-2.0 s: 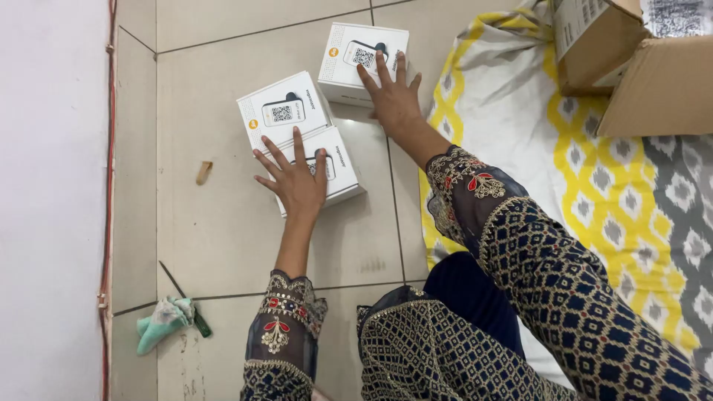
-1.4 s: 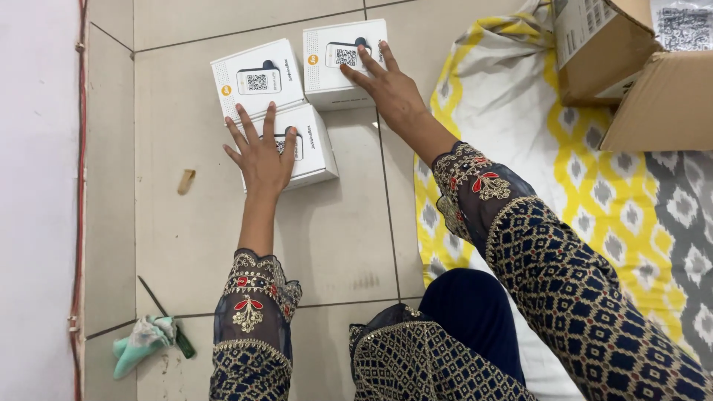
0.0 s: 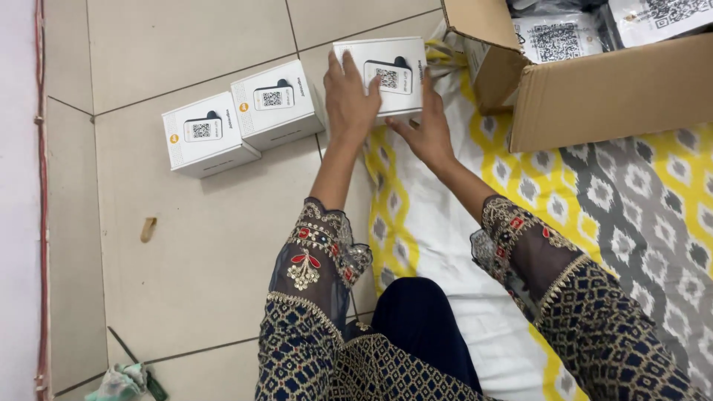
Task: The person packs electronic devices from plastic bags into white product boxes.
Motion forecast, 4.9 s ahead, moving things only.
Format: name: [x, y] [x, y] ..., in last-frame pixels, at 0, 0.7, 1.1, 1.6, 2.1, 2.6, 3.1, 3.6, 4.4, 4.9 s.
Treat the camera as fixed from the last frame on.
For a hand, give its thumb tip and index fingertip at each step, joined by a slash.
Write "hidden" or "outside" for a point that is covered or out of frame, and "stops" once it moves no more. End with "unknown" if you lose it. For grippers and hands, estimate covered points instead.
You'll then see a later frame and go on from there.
white product box with QR picture: [382, 78] [346, 72] [373, 95] stops
white product box with hinged lid: hidden hidden hidden outside outside [627, 238] [647, 261] [655, 314] [685, 325] outside
left hand: [377, 78]/[343, 52] [329, 131]/[314, 91] [390, 134]/[387, 105] [617, 176]/[604, 134] outside [559, 207]/[538, 187] [566, 227]/[542, 206] [580, 252]/[572, 223] [565, 284]/[580, 216] [603, 318]/[616, 241]
right hand: [389, 122]/[429, 69] [363, 107]/[354, 76] [412, 159]/[401, 126] [699, 211]/outside outside [623, 232]/[633, 217] [635, 270]/[648, 250] [608, 297]/[687, 268] [665, 295]/[678, 288] outside

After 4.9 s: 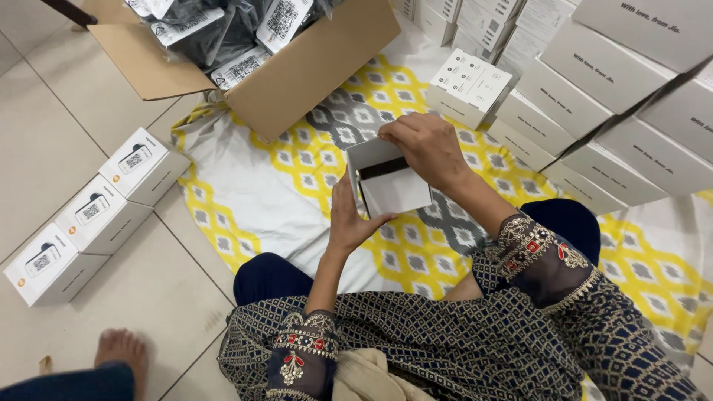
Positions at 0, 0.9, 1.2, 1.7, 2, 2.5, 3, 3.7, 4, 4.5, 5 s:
white product box with hinged lid: [390, 182] [385, 198] [389, 200] stops
black power adapter with cable: hidden [388, 216] [388, 216] [378, 224] [373, 226] [381, 225] [418, 170] [380, 175] [378, 201] stops
left hand: [394, 216]/[349, 162] [358, 176]/[354, 172] [363, 175]/[353, 168] [372, 196]/[378, 182] [369, 202]/[377, 178] [370, 207]/[375, 181] [372, 212]/[380, 179] [374, 232]/[386, 208] stops
right hand: [387, 138]/[386, 135] [403, 144]/[399, 128] [388, 200]/[389, 194] [383, 224]/[372, 224] [378, 224]/[373, 224] [392, 227]/[372, 224] [421, 179]/[420, 150] [388, 176]/[372, 156] [391, 203]/[369, 192] [392, 202]/[372, 189] [385, 200]/[397, 193]

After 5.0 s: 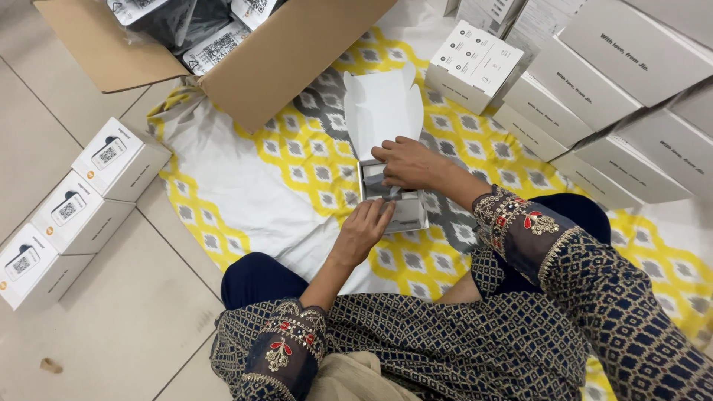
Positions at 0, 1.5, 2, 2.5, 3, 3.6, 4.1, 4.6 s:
white product box with hinged lid: [392, 196] [392, 191] [396, 193] [390, 193] [383, 183] [369, 175] [349, 170] [349, 170]
QR-code device in plastic bag: [255, 8] [255, 8] [255, 8] [255, 8] [255, 8] [255, 8] [255, 8] outside
left hand: [374, 225]/[390, 200] [369, 185]/[378, 164] [387, 206]/[374, 169] [376, 197]/[360, 164] [364, 181]/[351, 151] [366, 181]/[345, 142] [263, 8]/outside outside
right hand: [387, 188]/[400, 179] [404, 214]/[382, 169] [405, 200]/[390, 171] [409, 191]/[393, 170] [396, 184]/[395, 150] [378, 179]/[381, 143] [293, 34]/[296, 10] [271, 4]/outside

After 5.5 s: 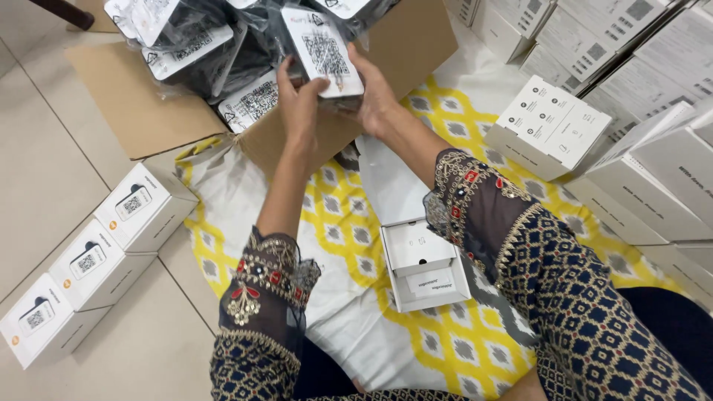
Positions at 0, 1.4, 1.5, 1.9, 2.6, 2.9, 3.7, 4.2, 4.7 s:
QR-code device in plastic bag: [323, 56] [419, 224] [419, 227] [422, 235] [422, 243] stops
left hand: [321, 77]/[286, 50] [393, 214]/[382, 198] [393, 216]/[382, 201] [399, 227]/[379, 200] [411, 263]/[394, 193] [409, 265]/[390, 199] [417, 266]/[384, 203] [412, 264]/[390, 201] [410, 258]/[388, 202]
right hand: [352, 43]/[332, 60] [421, 194]/[428, 205] [420, 200]/[430, 206] [420, 221]/[438, 178] [443, 256]/[411, 193] [442, 248]/[416, 197] [437, 241]/[414, 199] [432, 238]/[422, 189] [434, 238]/[409, 193]

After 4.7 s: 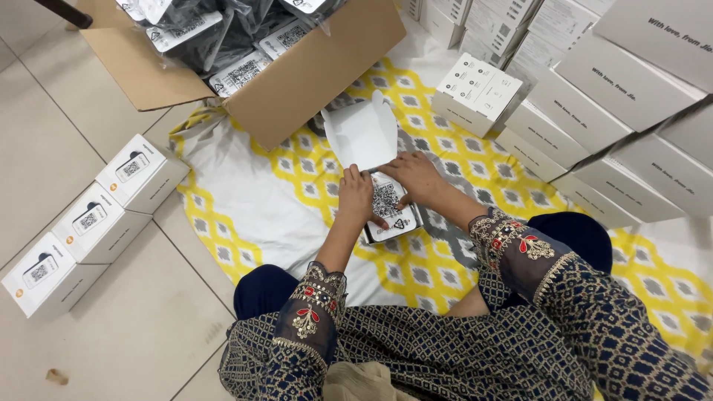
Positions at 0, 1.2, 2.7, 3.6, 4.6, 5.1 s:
QR-code device in plastic bag: [388, 203] [388, 209] [400, 227] [400, 227] [400, 227] hidden
left hand: [383, 228]/[362, 178] [381, 228]/[360, 169] [330, 159]/[344, 162] [358, 160]/[370, 155] [361, 166]/[372, 164] [376, 193]/[365, 171]
right hand: [403, 208]/[380, 168] [408, 209]/[392, 168] [416, 138]/[405, 149] [421, 145]/[411, 153] [410, 158]/[406, 158] [407, 180]/[407, 165]

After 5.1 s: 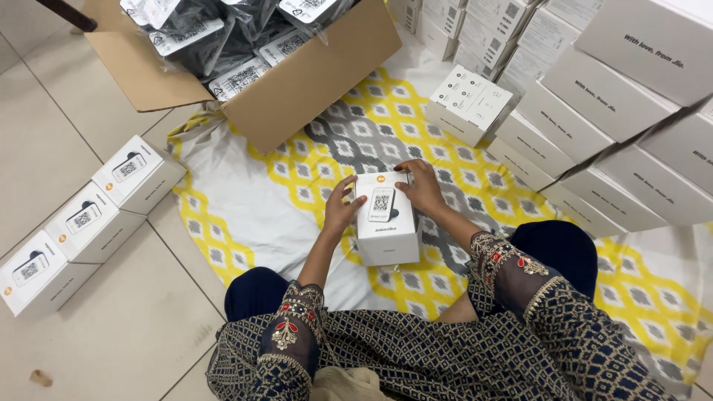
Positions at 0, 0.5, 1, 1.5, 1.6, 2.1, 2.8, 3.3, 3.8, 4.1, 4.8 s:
white product box with hinged lid: [385, 217] [382, 206] [383, 206] [387, 201] [386, 203] [385, 200] [382, 197] [384, 200] [382, 202] [382, 208] [381, 208]
left hand: [366, 198]/[356, 177] [366, 197]/[362, 177] [364, 199]/[361, 175] [361, 190]/[363, 173] [358, 189]/[362, 173] [364, 213]/[356, 205] [352, 184]/[349, 175] [360, 215]/[341, 183] [371, 234]/[353, 171] [369, 236]/[357, 192] [373, 232]/[357, 196]
right hand: [397, 186]/[397, 171] [400, 184]/[393, 167] [394, 183]/[391, 169] [401, 176]/[398, 169] [402, 176]/[399, 169] [419, 211]/[415, 212] [412, 176]/[415, 174] [412, 212]/[422, 184] [399, 228]/[402, 166] [397, 233]/[396, 185] [398, 230]/[386, 205]

